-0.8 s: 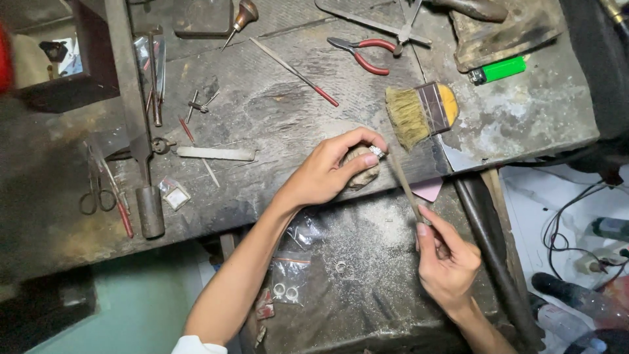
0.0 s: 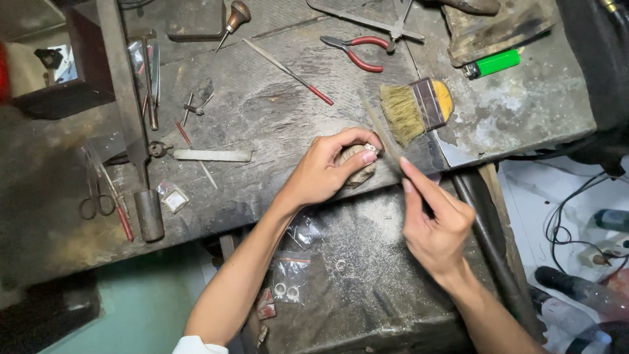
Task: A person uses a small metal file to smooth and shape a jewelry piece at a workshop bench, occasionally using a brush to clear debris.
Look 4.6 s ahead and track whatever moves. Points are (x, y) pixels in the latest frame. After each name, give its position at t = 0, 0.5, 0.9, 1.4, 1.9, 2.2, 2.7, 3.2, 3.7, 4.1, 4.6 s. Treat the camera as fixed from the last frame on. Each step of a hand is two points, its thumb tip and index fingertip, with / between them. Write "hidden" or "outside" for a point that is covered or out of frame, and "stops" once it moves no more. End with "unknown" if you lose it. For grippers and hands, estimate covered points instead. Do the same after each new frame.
flat metal hand file: (387, 143) (368, 138) (399, 188) (394, 161) (370, 131) (395, 182) (398, 146) (393, 176) (390, 184) (376, 160) (394, 184)
left hand: (374, 154)/(380, 142) (376, 155)/(384, 142) (373, 155)/(381, 145) (373, 154)/(380, 143) (376, 154)/(382, 144) (374, 153)/(380, 149) (371, 150)/(380, 143) (365, 144)/(374, 142) stops
right hand: (410, 184)/(399, 167) (397, 180)/(385, 161) (418, 222)/(410, 204) (414, 197)/(403, 177) (393, 174)/(382, 154) (410, 215)/(408, 197) (415, 189)/(419, 166) (407, 214)/(412, 195) (405, 215)/(404, 199) (395, 193)/(382, 181) (411, 217)/(401, 204)

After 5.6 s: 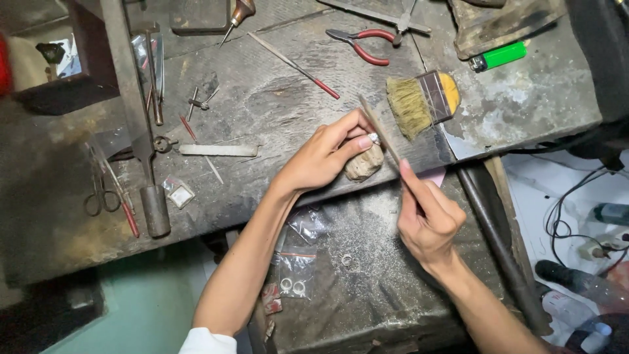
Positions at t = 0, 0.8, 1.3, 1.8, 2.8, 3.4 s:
flat metal hand file: (387, 144) (406, 166) (377, 134) (396, 166) (395, 147) (393, 164)
right hand: (410, 185)/(398, 168) (425, 204)/(427, 185) (404, 174)/(394, 155) (417, 202)/(407, 184) (414, 192)/(404, 172) (410, 203)/(411, 183)

